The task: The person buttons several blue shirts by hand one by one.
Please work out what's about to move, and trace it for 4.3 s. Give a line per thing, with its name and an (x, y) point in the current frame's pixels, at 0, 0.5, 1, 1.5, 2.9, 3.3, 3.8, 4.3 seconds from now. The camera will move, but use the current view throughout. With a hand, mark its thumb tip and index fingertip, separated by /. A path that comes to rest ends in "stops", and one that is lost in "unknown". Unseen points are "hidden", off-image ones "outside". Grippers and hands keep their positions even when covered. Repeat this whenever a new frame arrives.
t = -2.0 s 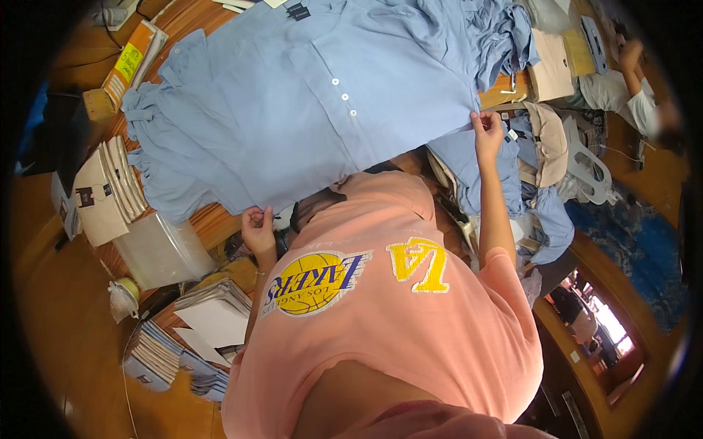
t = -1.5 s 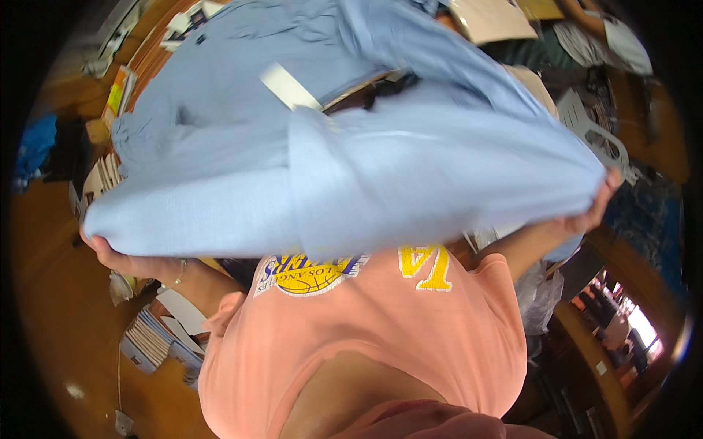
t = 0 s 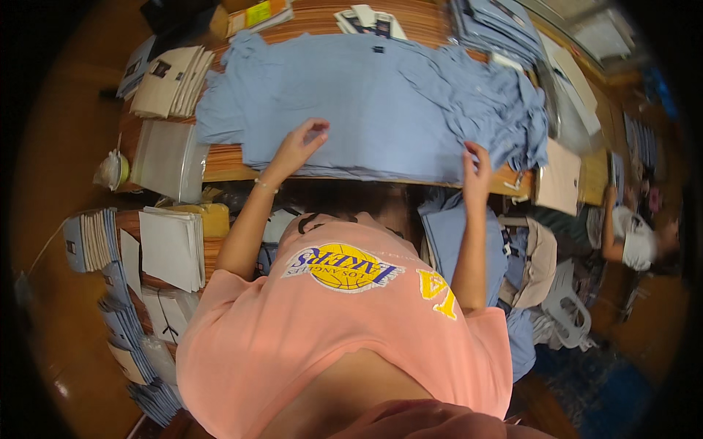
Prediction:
light blue button shirt: (368, 110) (368, 110) (372, 113) (371, 118) (405, 102) (396, 103) (399, 98) (411, 106)
left hand: (327, 138)/(329, 127) (349, 131)/(354, 110) (373, 139)/(383, 119) (368, 78)/(367, 72) (369, 136)/(363, 128) (349, 113)/(339, 109) (351, 108)/(350, 101) (364, 125)/(363, 117)
right hand: (463, 154)/(463, 146) (416, 115)/(419, 100) (427, 83)/(428, 69) (382, 77)/(382, 72) (382, 130)/(380, 122) (375, 116)/(378, 109) (400, 115)/(404, 107) (414, 133)/(419, 130)

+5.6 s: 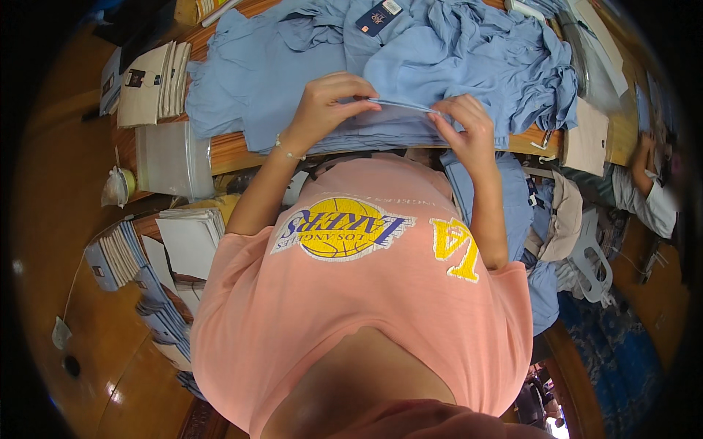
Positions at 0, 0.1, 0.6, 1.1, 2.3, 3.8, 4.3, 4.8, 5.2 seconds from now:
light blue button shirt: (417, 64) (417, 63) (415, 64) (420, 68) (453, 8) outside (385, 79) (390, 86) (392, 92)
left hand: (374, 107)/(371, 96) (374, 109)/(370, 97) (372, 110)/(368, 100) (374, 110)/(367, 101) outside (116, 14)/(130, 4) (260, 139)/(264, 143) (363, 38)/(363, 34) (380, 39)/(373, 38)
right hand: (435, 116)/(440, 110) (434, 117)/(440, 111) (433, 120)/(437, 115) (433, 122)/(439, 118) (587, 24)/(577, 24) unknown

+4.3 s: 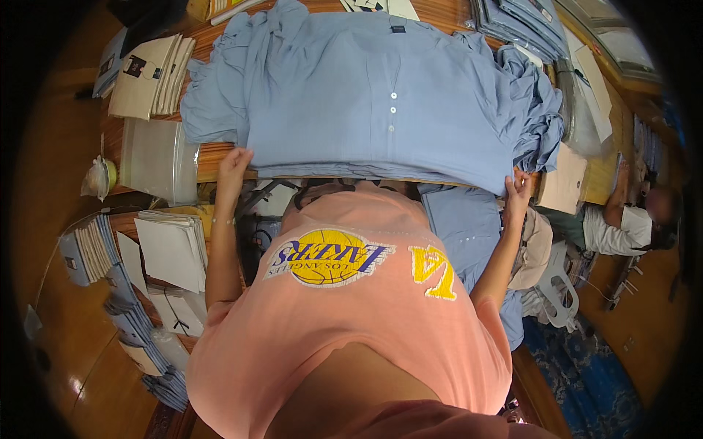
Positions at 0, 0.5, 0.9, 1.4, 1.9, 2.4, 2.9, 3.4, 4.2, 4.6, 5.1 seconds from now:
light blue button shirt: (382, 110) (381, 123) (378, 138) (376, 157) (379, 169) (382, 174) (379, 158) (382, 133) (381, 146) (379, 166) (379, 177)
left hand: (252, 151)/(254, 156) (369, 66)/(368, 62) (384, 69)/(377, 66) (383, 71)/(376, 68) (385, 73)/(379, 68) (387, 72)/(380, 69) (387, 74)/(377, 63) (267, 158)/(256, 162) (384, 69)/(382, 65) stops
right hand: (505, 176)/(512, 172) (416, 75)/(413, 68) (400, 69)/(402, 64) (398, 72)/(400, 66) (400, 74)/(401, 68) (400, 74)/(401, 69) (398, 73)/(400, 69) (500, 169)/(508, 167) (404, 72)/(404, 67) stops

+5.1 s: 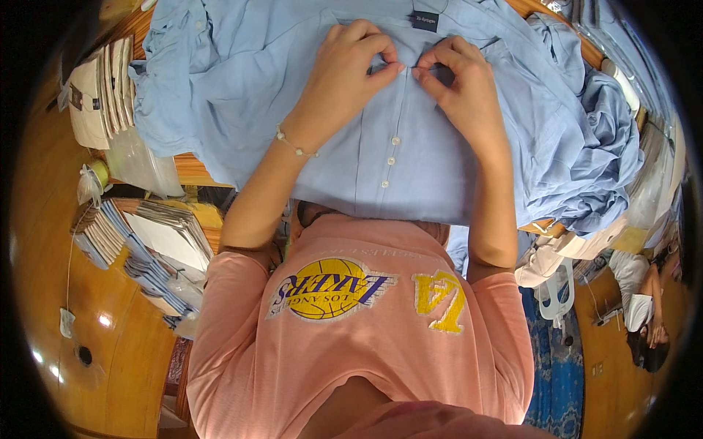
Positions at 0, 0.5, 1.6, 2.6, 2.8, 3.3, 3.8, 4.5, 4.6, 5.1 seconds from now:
light blue button shirt: (392, 145) (393, 139) (396, 73) (505, 246) (479, 200) stops
light blue button shirt: hidden hidden hidden (400, 33) (400, 33) (400, 33) (399, 57) (390, 96) (390, 98) (397, 79)
left hand: (398, 68)/(388, 59) (396, 67)/(387, 58) (234, 150)/(226, 144) (503, 242)/(505, 237) (441, 191)/(448, 174) (328, 192)/(325, 175) (263, 163)/(264, 153) (372, 132)/(379, 116) (375, 137)/(383, 122) (276, 99)/(269, 48)
right hand: (420, 73)/(426, 69) (419, 71)/(426, 66) (520, 263)/(520, 255) (469, 324)/(469, 321) (442, 273)/(443, 270) (476, 223)/(480, 213) (439, 184)/(438, 182) (391, 127)/(405, 124) (389, 131)/(403, 128) (456, 169)/(466, 140)

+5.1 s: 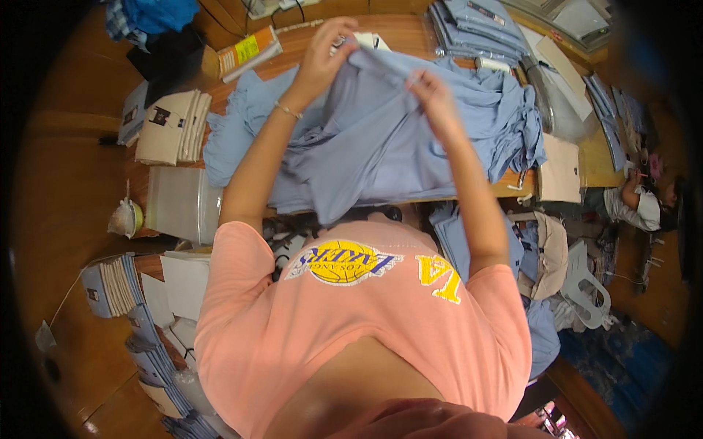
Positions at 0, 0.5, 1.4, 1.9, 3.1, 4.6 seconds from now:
light blue button shirt: (379, 132) (403, 113) (402, 125) (398, 124) (395, 126) (361, 134)
left hand: (356, 46)/(356, 39) (366, 144)/(367, 136) (366, 183)/(362, 173) (363, 183)/(363, 174) (362, 184)/(360, 175) (248, 145)/(249, 138)
right hand: (403, 86)/(403, 82) (415, 150)/(417, 139) (407, 182)/(412, 178) (404, 183)/(408, 180) (401, 186)/(404, 182) (483, 169)/(482, 161)

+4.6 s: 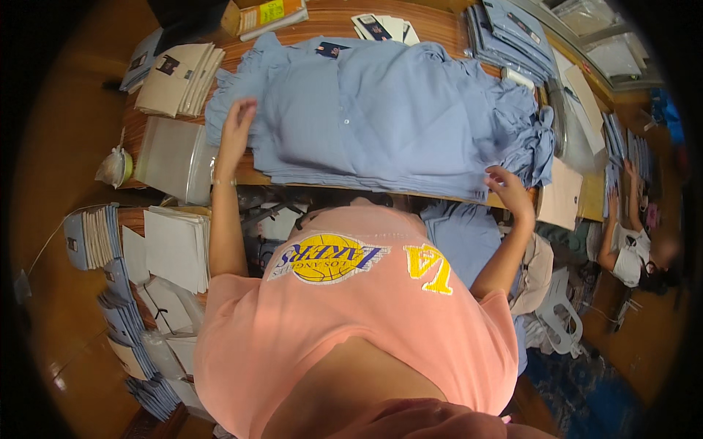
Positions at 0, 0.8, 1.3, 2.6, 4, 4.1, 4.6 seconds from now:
light blue button shirt: (373, 115) (408, 96) (430, 103) (382, 110) (384, 121) stops
left hand: (254, 106)/(257, 100) (268, 66)/(281, 61) (353, 86)/(344, 90) (253, 165)/(256, 162) (386, 75)/(384, 73) stops
right hand: (489, 176)/(489, 168) (572, 127)/(559, 115) (550, 170)/(542, 160) (500, 188)/(503, 183) (398, 83)/(401, 81) stops

